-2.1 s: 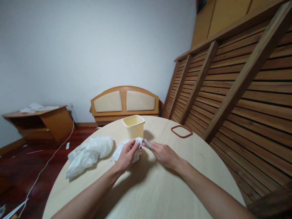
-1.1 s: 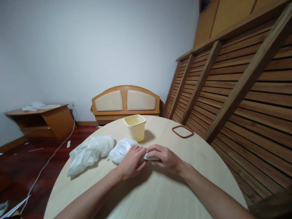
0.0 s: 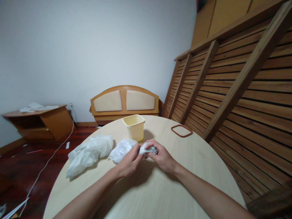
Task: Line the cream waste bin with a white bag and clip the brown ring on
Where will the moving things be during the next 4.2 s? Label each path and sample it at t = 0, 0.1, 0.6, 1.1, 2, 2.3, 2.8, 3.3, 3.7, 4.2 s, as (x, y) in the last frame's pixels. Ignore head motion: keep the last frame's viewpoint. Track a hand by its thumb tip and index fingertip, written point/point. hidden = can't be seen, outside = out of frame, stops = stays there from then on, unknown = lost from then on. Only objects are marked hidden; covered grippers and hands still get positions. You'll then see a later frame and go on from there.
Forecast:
left hand: (144, 152)/(146, 151) (144, 151)/(146, 152) (145, 157)/(149, 150) (143, 154)/(145, 150) (138, 153)/(144, 142) (143, 156)/(147, 151) (140, 155)/(143, 144) (140, 152)/(144, 147) (139, 150)/(141, 143) (144, 153)/(145, 146)
right hand: (146, 153)/(146, 150) (146, 152)/(145, 148) (148, 148)/(147, 144) (149, 152)/(145, 148) (149, 154)/(144, 153) (149, 153)/(145, 153) (150, 150)/(146, 146) (146, 147)/(146, 146) (147, 148)/(147, 143) (145, 151)/(145, 148)

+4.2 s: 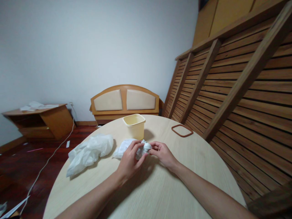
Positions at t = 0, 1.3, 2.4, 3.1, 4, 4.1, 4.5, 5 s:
knotted white trash bag: (126, 146) (129, 145) (146, 147) (148, 150) (198, 150) (200, 150) (206, 148) (204, 147)
left hand: (145, 153)/(145, 146) (143, 150)/(144, 150) (144, 156)/(140, 142) (146, 161)/(145, 142) unknown
right hand: (146, 151)/(145, 148) (146, 148)/(145, 150) (155, 150)/(152, 141) (150, 167)/(145, 142) (174, 139)/(181, 134) (177, 139)/(184, 134) (183, 136)/(190, 132) (180, 133)/(187, 128)

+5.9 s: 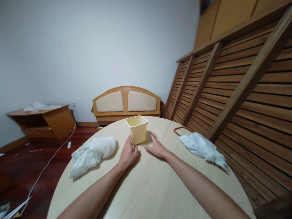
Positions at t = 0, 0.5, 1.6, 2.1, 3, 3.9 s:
empty white plastic bag: (93, 154) (93, 154) (111, 155) (150, 171) (165, 175) (167, 174)
cream waste bin: (137, 130) (147, 130) (151, 134) stops
left hand: (137, 147)/(131, 135) (142, 153)/(139, 136) (131, 156)/(136, 152) (150, 164)/(154, 152) (146, 163)/(149, 154) (151, 175)/(156, 153)
right hand: (144, 147)/(148, 134) (150, 143)/(154, 134) (160, 148)/(158, 147) (158, 168)/(152, 162) (161, 150)/(160, 152) (162, 167)/(158, 159)

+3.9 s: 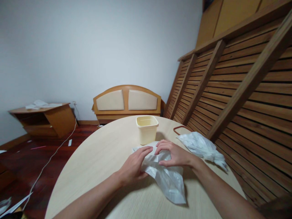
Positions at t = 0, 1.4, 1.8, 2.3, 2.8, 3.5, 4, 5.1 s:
empty white plastic bag: (164, 172) (133, 158) (134, 158) (152, 157) (143, 154) (144, 157) (144, 161) (138, 172)
left hand: (148, 172)/(154, 151) (132, 139)/(129, 138) (131, 138)/(128, 137) (132, 140)/(132, 140) (118, 137)/(119, 136) (113, 138)/(115, 135) (139, 159)/(143, 150) (140, 157)/(141, 162)
right hand: (159, 165)/(156, 157) (155, 152)/(152, 140) (156, 171)/(149, 145) (169, 133)/(169, 125) (166, 143)/(164, 136) (171, 134)/(170, 131) (163, 142)/(161, 137) (157, 163)/(158, 163)

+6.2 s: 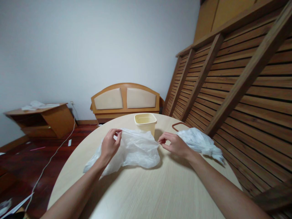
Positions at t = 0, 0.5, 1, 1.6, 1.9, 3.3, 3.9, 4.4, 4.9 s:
empty white plastic bag: (130, 150) (132, 166) (140, 157) (139, 157) (139, 157) (137, 154) (136, 149) (131, 121) (128, 116)
left hand: (121, 132)/(122, 132) (136, 153)/(136, 152) (135, 167)/(139, 151) (131, 158)/(141, 153) (131, 159)/(140, 155) (133, 162)/(138, 148) (123, 153)/(126, 150) (117, 128)/(119, 120) (119, 114)/(122, 106)
right hand: (161, 143)/(159, 144) (157, 154)/(155, 152) (165, 143)/(167, 144) (164, 153)/(159, 147) (161, 151)/(160, 151) (157, 156)/(147, 146) (164, 148)/(153, 144) (160, 120)/(156, 119) (142, 115)/(140, 112)

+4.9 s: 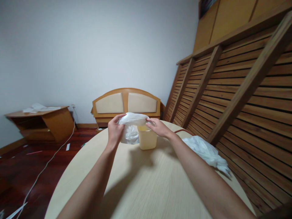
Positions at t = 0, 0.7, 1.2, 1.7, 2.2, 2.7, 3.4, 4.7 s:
empty white plastic bag: (132, 125) (139, 133) (141, 143) (147, 143) (144, 145) (146, 143) (157, 141) (150, 138)
cream waste bin: (148, 137) (150, 146) (150, 162) stops
left hand: (124, 124)/(127, 115) (132, 129)/(141, 124) (141, 138)/(149, 133) (143, 137)/(145, 130) (142, 132)/(138, 137) (141, 125)/(137, 117) (143, 126)/(141, 122) (134, 126)/(128, 116)
right hand: (146, 124)/(144, 120) (150, 143)/(149, 142) (150, 139)/(150, 137) (159, 133)/(158, 135) (147, 156)/(145, 144) (156, 135)/(154, 133) (166, 118)/(167, 126) (166, 129)/(165, 128)

